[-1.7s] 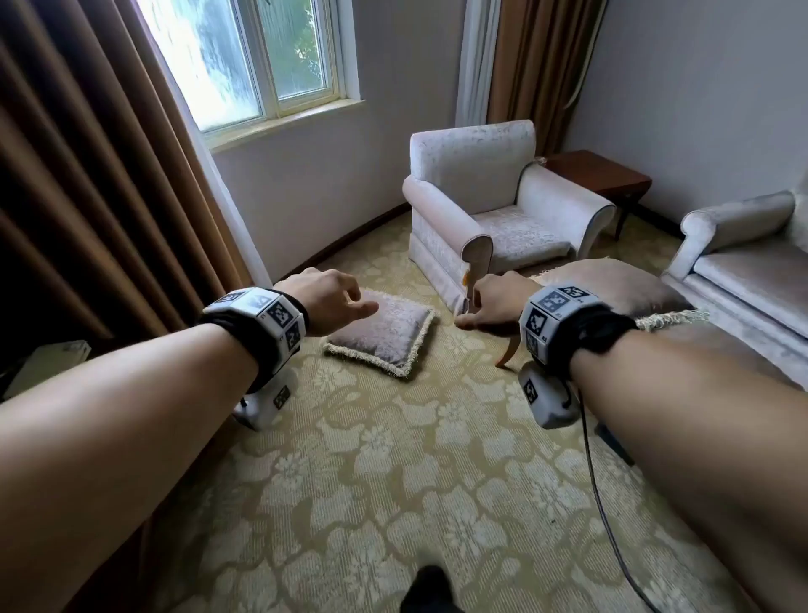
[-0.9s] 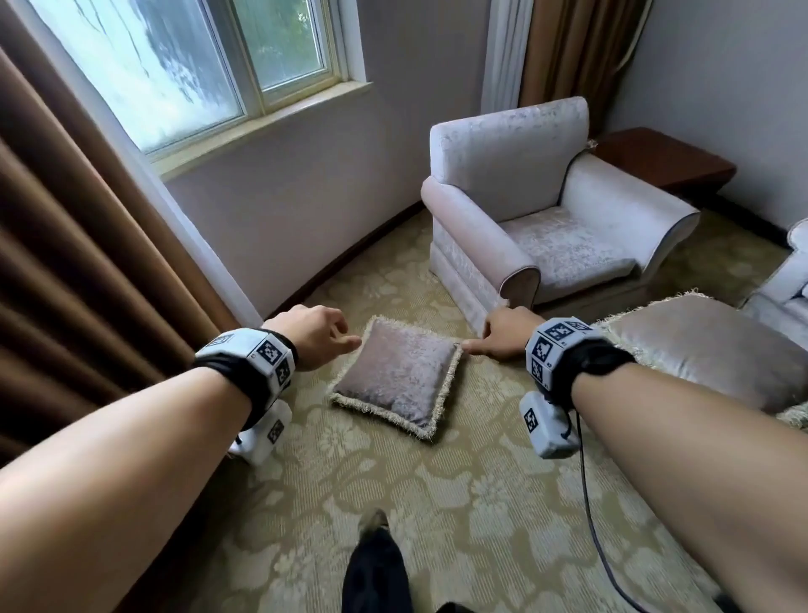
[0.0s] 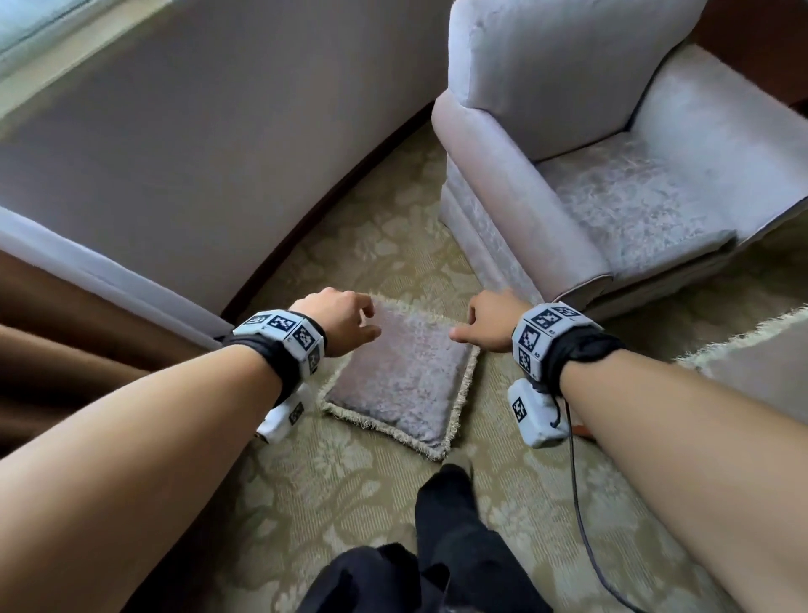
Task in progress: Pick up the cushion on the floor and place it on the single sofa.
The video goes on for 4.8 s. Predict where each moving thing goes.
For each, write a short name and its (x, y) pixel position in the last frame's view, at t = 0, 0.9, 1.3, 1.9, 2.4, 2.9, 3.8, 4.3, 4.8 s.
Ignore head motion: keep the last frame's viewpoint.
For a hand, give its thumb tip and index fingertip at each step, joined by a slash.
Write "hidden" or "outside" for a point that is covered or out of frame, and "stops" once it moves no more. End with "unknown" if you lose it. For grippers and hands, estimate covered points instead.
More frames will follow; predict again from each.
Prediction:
fringed mauve velvet cushion: (403, 375) (403, 375) (408, 371) (398, 355) (424, 262) (599, 148) (740, 14) outside outside
left hand: (382, 328)/(371, 317) (373, 329)/(359, 336) (378, 345)/(354, 345) (371, 331)/(354, 339) (371, 233)/(351, 255) (507, 109)/(473, 137) (642, 7)/(609, 49) (656, 1)/(629, 32) (680, 31)/(653, 55)
right hand: (446, 332)/(481, 341) (442, 346)/(455, 365) (433, 362)/(449, 389) (424, 345)/(438, 362) (475, 240)/(504, 265) (714, 100)/(744, 158) outside outside outside/(789, 12)

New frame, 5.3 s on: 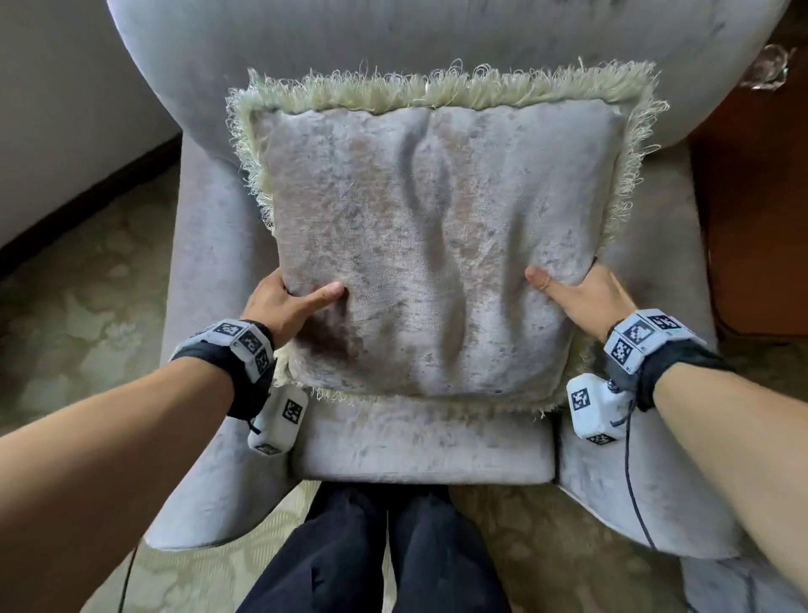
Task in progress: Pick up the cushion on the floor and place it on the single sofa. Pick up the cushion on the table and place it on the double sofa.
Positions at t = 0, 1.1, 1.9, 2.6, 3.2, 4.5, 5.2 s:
fringed mauve velvet cushion: (436, 246) (433, 216) (470, 265) (470, 265) hidden hidden hidden
fringed mauve velvet cushion: outside outside outside outside outside (371, 609) outside
left hand: (345, 283)/(325, 277) (367, 259)/(329, 263) (700, 466)/(676, 416) unknown
right hand: (524, 270)/(558, 295) (508, 251)/(545, 252) outside outside outside outside outside

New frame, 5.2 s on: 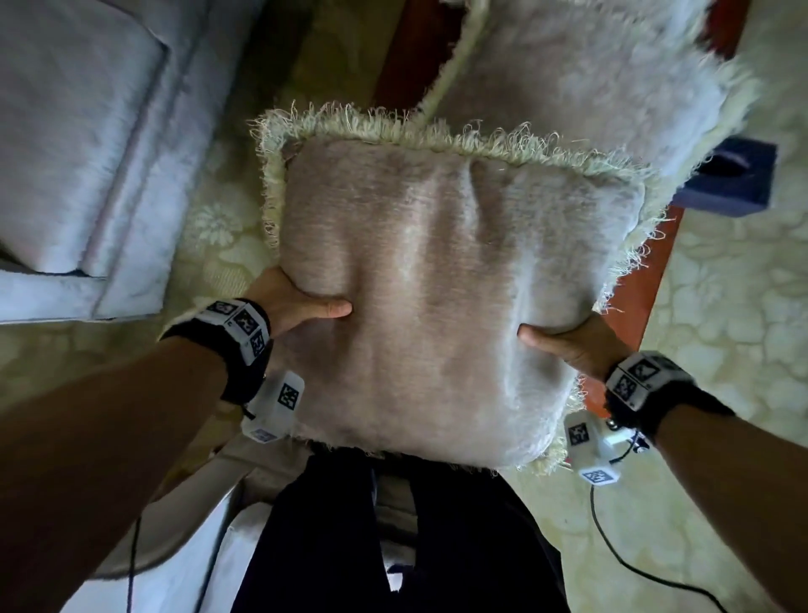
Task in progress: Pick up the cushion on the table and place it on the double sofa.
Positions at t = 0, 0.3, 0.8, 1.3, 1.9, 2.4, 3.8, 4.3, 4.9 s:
fringed mauve velvet cushion: (442, 293) (246, 258) outside outside outside outside outside outside outside
left hand: (360, 308)/(318, 280) (100, 312)/(112, 234) outside outside outside outside outside outside outside
right hand: (520, 337)/(534, 321) (381, 276)/(432, 243) outside outside unknown

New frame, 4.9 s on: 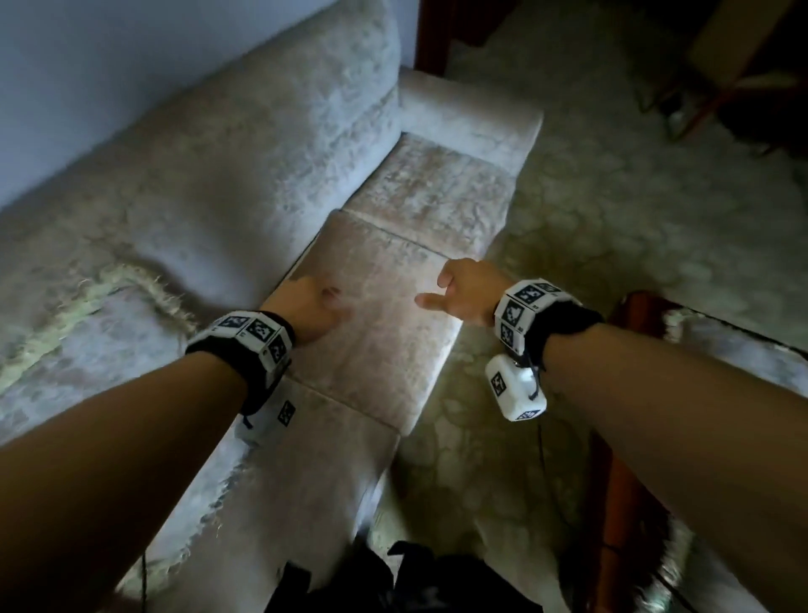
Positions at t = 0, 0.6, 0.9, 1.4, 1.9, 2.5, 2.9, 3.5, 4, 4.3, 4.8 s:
fringed mauve velvet cushion: (720, 575) (720, 575) (720, 575) (720, 575) (720, 575) outside outside outside outside (709, 116) (552, 94)
left hand: (363, 311)/(342, 294) outside outside outside outside outside outside outside (766, 180)/(714, 162) (651, 104)/(594, 100) (504, 90)/(451, 93)
right hand: (410, 296)/(437, 284) outside outside outside outside outside outside outside outside (785, 125)/(776, 153) (614, 60)/(605, 83)

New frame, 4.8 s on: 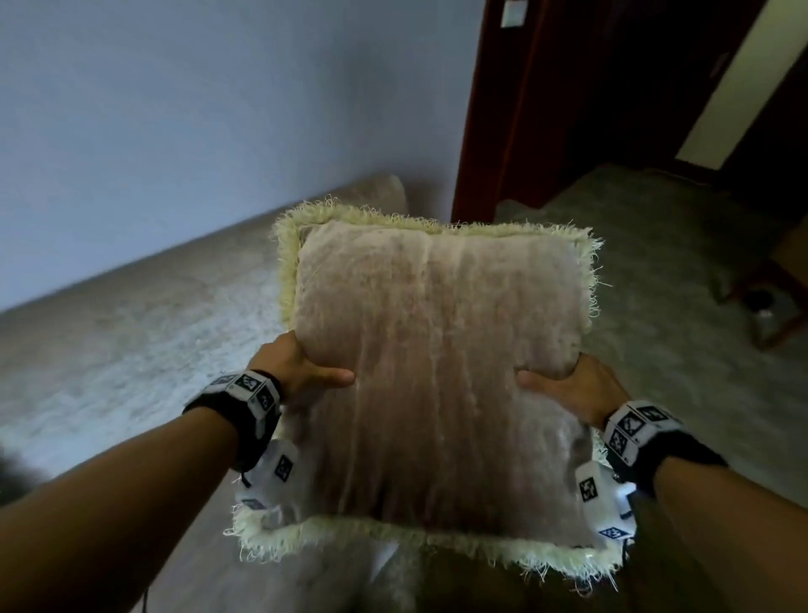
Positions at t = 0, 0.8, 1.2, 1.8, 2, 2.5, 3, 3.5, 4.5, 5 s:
fringed mauve velvet cushion: (436, 386) (260, 384) (192, 403) (185, 414) (183, 415) (185, 392) stops
left hand: (358, 374)/(315, 347) (194, 429)/(143, 436) (152, 447)/(118, 474) (160, 470)/(129, 483) (158, 470)/(134, 490) (168, 425)/(116, 445) (317, 356)/(299, 354) (644, 422)/(617, 387) outside outside
right hand: (512, 375)/(530, 376) (303, 352)/(316, 328) (239, 374)/(255, 368) (236, 395)/(257, 390) (235, 397)/(252, 388) (242, 364)/(266, 347) (372, 338)/(399, 339) (724, 440)/(757, 457) unknown

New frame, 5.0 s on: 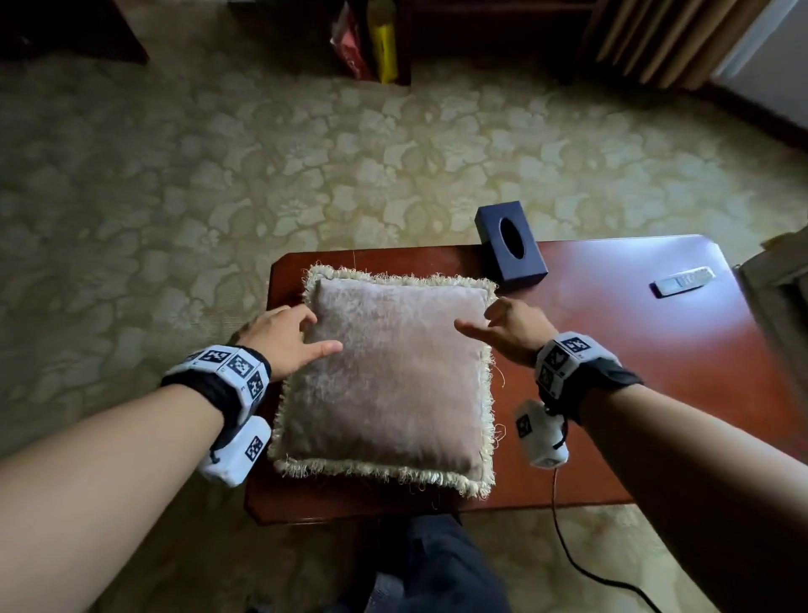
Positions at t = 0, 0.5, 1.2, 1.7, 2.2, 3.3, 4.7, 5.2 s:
fringed mauve velvet cushion: (389, 377) (389, 377) (392, 361) (348, 350) (70, 454) hidden hidden outside
left hand: (340, 343)/(313, 323) (359, 348)/(335, 339) (350, 354)/(311, 368) (281, 364)/(247, 381) outside unknown
right hand: (452, 318)/(487, 331) (456, 349)/(488, 361) (435, 365)/(451, 377) (391, 339)/(406, 336) (106, 416)/(167, 373) unknown

